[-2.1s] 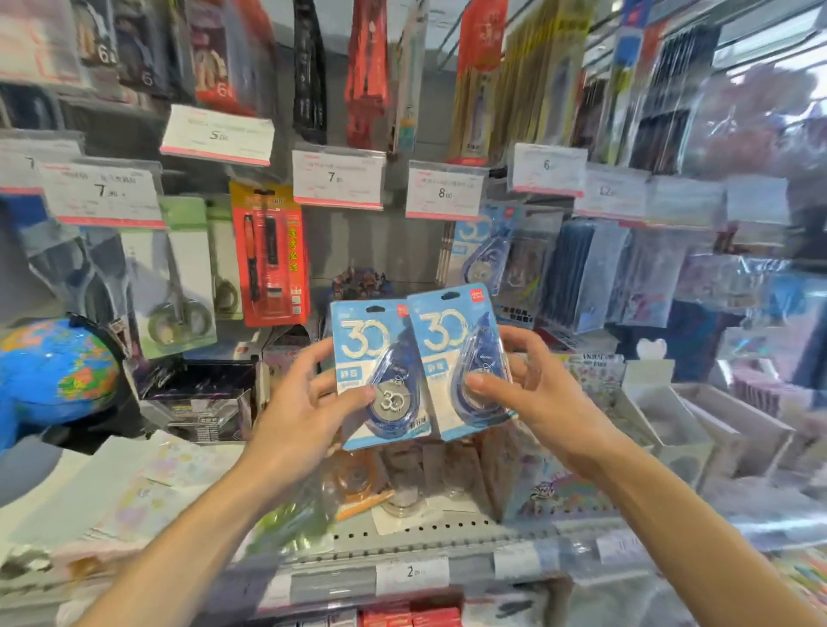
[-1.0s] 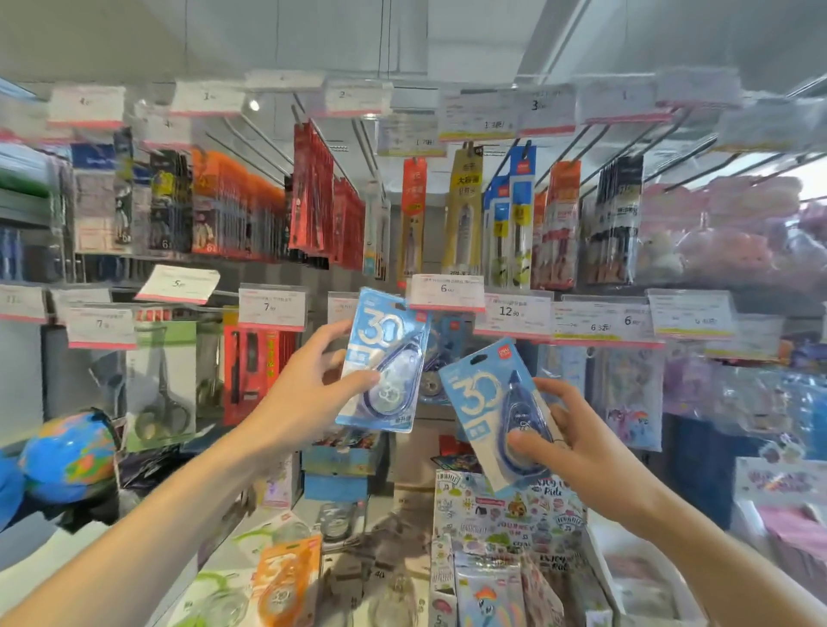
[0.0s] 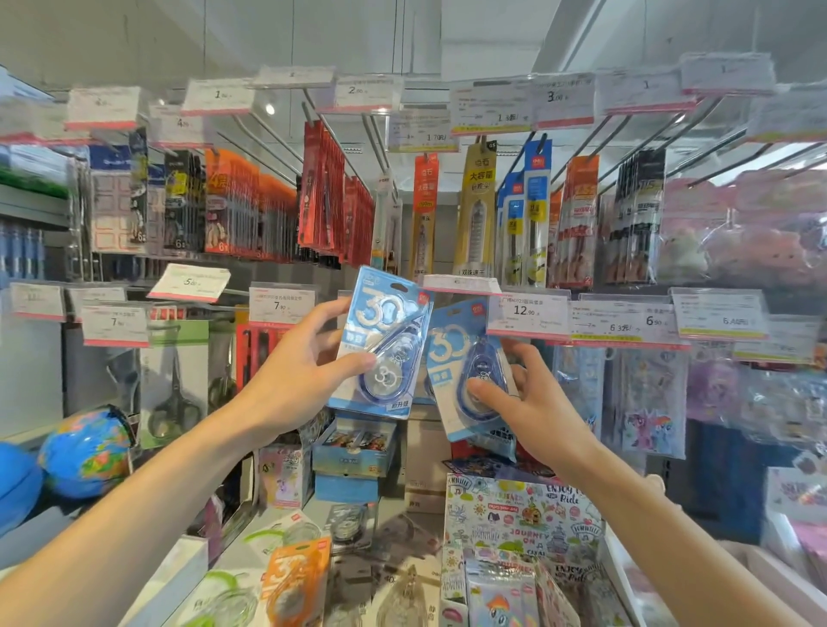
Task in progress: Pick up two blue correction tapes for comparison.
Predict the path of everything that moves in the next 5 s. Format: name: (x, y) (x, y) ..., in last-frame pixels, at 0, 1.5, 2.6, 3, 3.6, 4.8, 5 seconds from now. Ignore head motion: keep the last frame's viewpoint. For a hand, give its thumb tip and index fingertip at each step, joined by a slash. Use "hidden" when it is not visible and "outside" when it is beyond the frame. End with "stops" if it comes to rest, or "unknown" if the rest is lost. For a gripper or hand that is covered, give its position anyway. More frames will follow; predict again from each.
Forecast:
blue correction tape pack: (381, 344) (377, 378) (491, 410) (479, 420) (454, 372) (445, 366) (447, 364)
blue correction tape pack: (467, 370) (443, 368) (443, 352) (443, 352) hidden hidden hidden
left hand: (376, 359)/(364, 303) (366, 395)/(350, 347) (425, 332)/(427, 291) (424, 296)/(427, 289) (415, 296)/(424, 289) (421, 380)/(411, 338) (423, 375)/(414, 335)
right hand: (473, 378)/(494, 337) (461, 390)/(478, 378) (511, 421)/(511, 406) (499, 426)/(501, 412) (472, 373)/(477, 367) (455, 379)/(482, 336) (454, 373)/(478, 332)

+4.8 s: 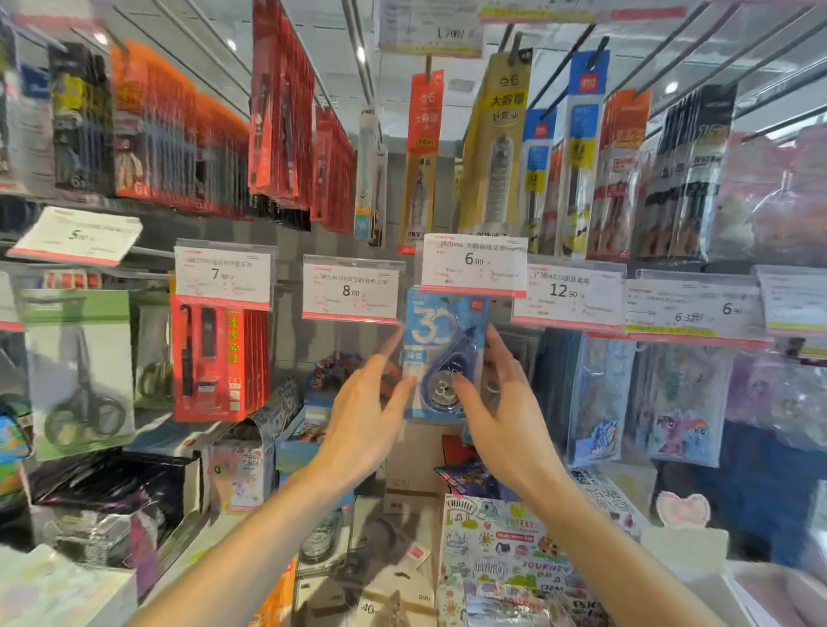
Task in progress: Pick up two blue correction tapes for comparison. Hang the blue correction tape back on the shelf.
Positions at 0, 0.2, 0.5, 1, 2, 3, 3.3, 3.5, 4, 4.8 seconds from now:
orange correction tape pack: (250, 626) (250, 626) (250, 626) (250, 626) (250, 626) (250, 626) outside outside (300, 604) (226, 608)
left hand: (412, 373)/(402, 321) (413, 365)/(403, 316) (410, 366)/(405, 318) (404, 368)/(404, 330) outside/(240, 613) (175, 519)/(175, 502) (214, 585)/(233, 552) outside/(219, 595) outside/(190, 626) (153, 587)/(205, 579)
right hand: (457, 374)/(491, 320) (454, 366)/(483, 314) (449, 368)/(480, 318) (453, 380)/(468, 345) (504, 591)/(494, 596) (298, 523)/(293, 524) (240, 600)/(286, 585) (238, 617)/(285, 567) (331, 580)/(361, 547) outside/(199, 600)

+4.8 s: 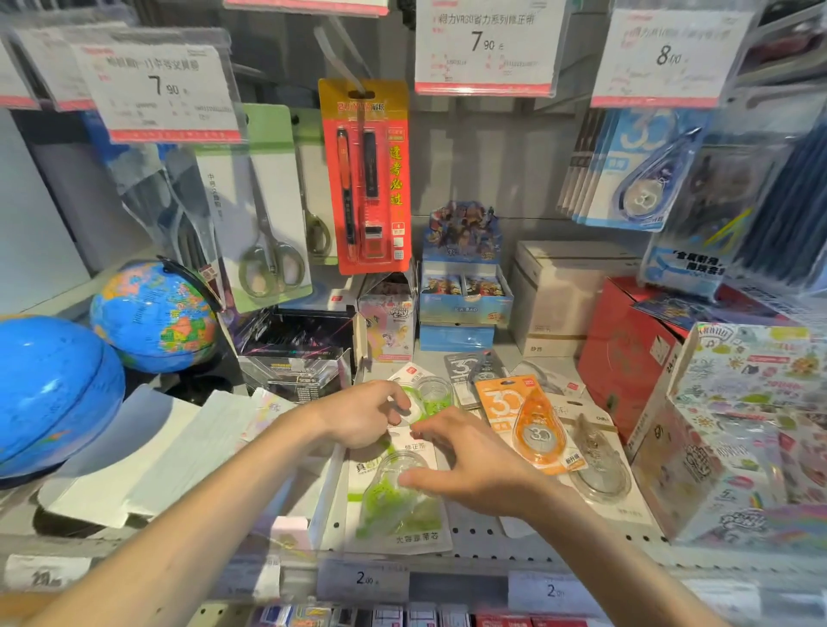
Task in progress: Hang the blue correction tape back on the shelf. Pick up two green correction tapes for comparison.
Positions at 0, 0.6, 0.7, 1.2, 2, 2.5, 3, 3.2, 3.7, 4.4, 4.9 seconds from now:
green correction tape pack: (395, 493) (417, 451) (422, 430) (379, 357) (314, 348) (311, 348) (316, 324) (340, 305) (413, 214) (395, 206) (397, 187)
green correction tape pack: (424, 396) (424, 396) (424, 396) (424, 396) (411, 382) (380, 345) (308, 325) (351, 298) hidden (717, 130) outside
white 7.90 price tag: (487, 45) (487, 45) (487, 45) (487, 45) (487, 45) (487, 45) (487, 45) (487, 45) (487, 45) (487, 45) (495, 3)
left hand: (368, 417)/(403, 411) (389, 395)/(383, 370) (404, 392)/(387, 357) (373, 364)/(358, 330) (310, 358)/(291, 325) (308, 359)/(287, 322) (324, 343)/(307, 301) (356, 321)/(337, 276) (394, 244)/(369, 184) (379, 231)/(345, 166) (383, 222)/(344, 155)
right hand: (400, 471)/(409, 426) (422, 470)/(420, 402) (430, 453)/(432, 385) (458, 362)/(459, 340) (421, 377)/(436, 358) (403, 332)/(417, 318) (404, 318)/(428, 294) (458, 319)/(475, 282) (597, 218)/(596, 161) (554, 191)/(572, 148) (623, 147)/(622, 94)

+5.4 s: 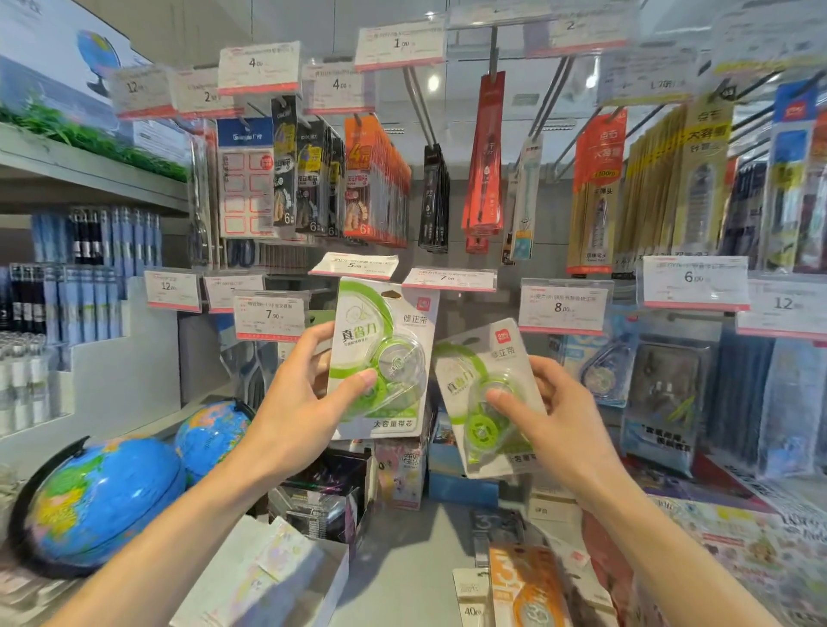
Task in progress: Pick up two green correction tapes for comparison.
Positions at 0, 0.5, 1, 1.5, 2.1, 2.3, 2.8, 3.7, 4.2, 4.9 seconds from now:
green correction tape pack: (382, 359) (383, 351) (386, 358) (381, 387) (422, 416) (432, 415) (485, 402) (466, 381) (461, 355) (458, 362)
green correction tape pack: (490, 399) (473, 358) (470, 356) (460, 363) (459, 332) (459, 332) (459, 332) (459, 332) hidden hidden
white 7.90 price tag: (450, 279) (449, 275) (448, 281) (452, 298) (452, 298) (452, 298) (454, 297) (456, 278) (457, 279) (454, 298)
left hand: (373, 378)/(357, 327) (377, 368)/(359, 318) (379, 375)/(363, 325) (376, 399)/(358, 356) (414, 427)/(397, 385) (423, 427)/(407, 384) (415, 327)/(414, 297) (415, 281)/(421, 265) (416, 283)/(420, 271) (404, 316)/(409, 288)
right hand: (490, 393)/(503, 365) (469, 348)/(486, 333) (466, 350)/(486, 328) (469, 350)/(474, 349) (456, 410)/(452, 407) (455, 420)/(459, 408) (506, 408)/(512, 389) (482, 381)/(490, 366) (476, 355)/(491, 343) (479, 351)/(488, 340)

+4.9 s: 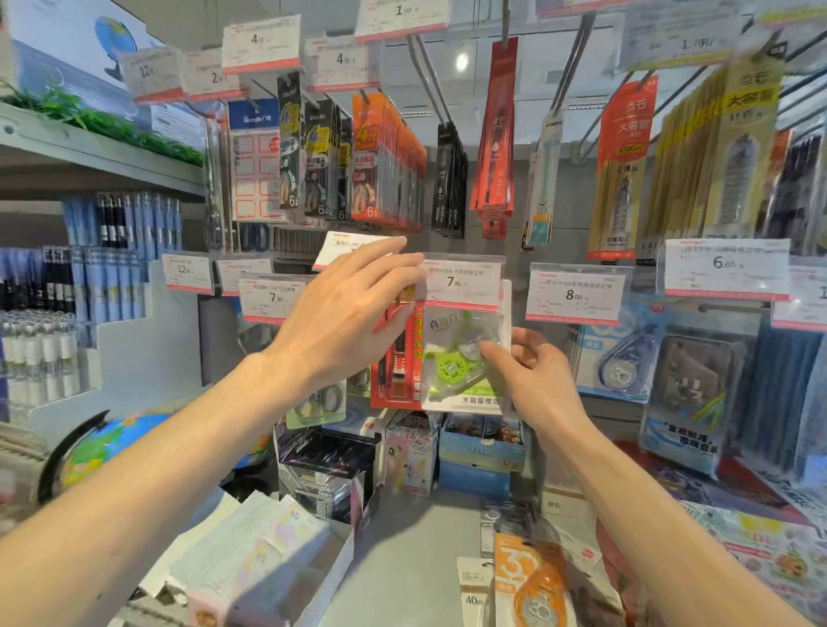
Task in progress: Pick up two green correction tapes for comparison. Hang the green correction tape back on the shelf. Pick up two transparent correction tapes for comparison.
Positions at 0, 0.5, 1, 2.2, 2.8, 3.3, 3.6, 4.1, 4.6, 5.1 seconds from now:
green correction tape pack: (465, 350) (456, 357) (465, 340) stops
orange correction tape pack: (532, 584) (532, 584) (532, 584) (532, 584) (528, 595) (475, 577) (439, 580) stops
gray correction tape pack: (507, 518) (507, 518) (507, 518) (507, 518) (507, 518) (507, 518) (507, 528) (512, 512) (465, 537) (465, 532)
left hand: (405, 301)/(411, 273) (434, 353)/(419, 304) (449, 350)/(434, 301) (420, 423)/(419, 407) (482, 573)/(482, 557) (447, 556)/(450, 531) (417, 558)/(421, 535) (429, 527)/(437, 519) (469, 538)/(467, 510) (465, 532)/(455, 498)
right hand: (486, 339)/(498, 328) (481, 350)/(499, 322) (479, 346)/(510, 315) (549, 458)/(548, 451) (553, 594)/(560, 611) (502, 583)/(507, 582) (513, 537)/(519, 532) (496, 517)/(520, 494) (458, 567)/(485, 514) (542, 595)/(549, 576)

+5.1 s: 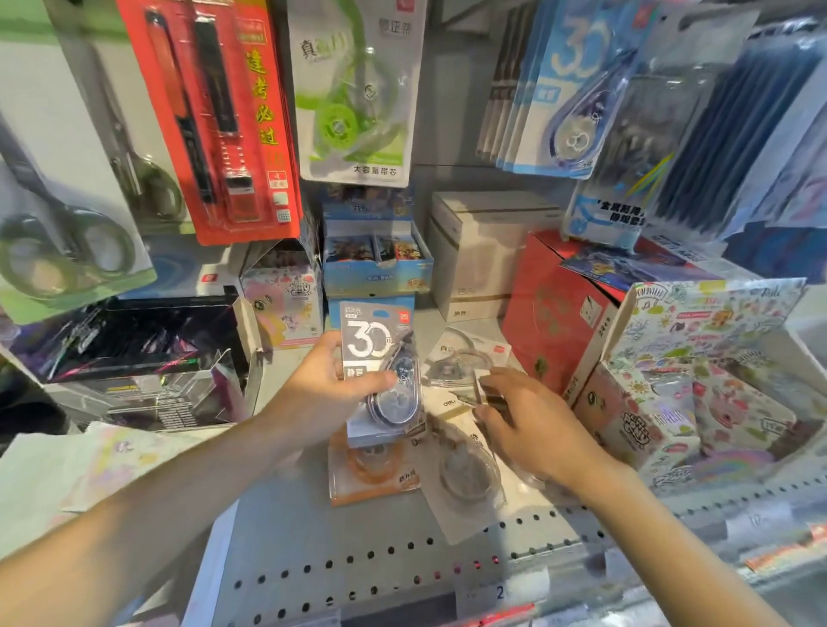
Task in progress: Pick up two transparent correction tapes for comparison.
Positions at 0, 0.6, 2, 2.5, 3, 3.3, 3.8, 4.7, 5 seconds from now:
gray correction tape pack: (381, 371) (349, 368) (729, 168) outside outside (804, 74) (727, 80) (642, 82) (656, 75)
left hand: (395, 378)/(371, 343) (356, 363)/(335, 327) (690, 69)/(679, 14) outside outside outside (647, 137)/(644, 54) (551, 136)/(542, 92) (494, 194)/(499, 173)
right hand: (478, 406)/(478, 384) (443, 385)/(457, 364) (801, 172)/(762, 132) outside outside outside (733, 112)/(758, 37) (659, 138)/(643, 137) (662, 199)/(652, 208)

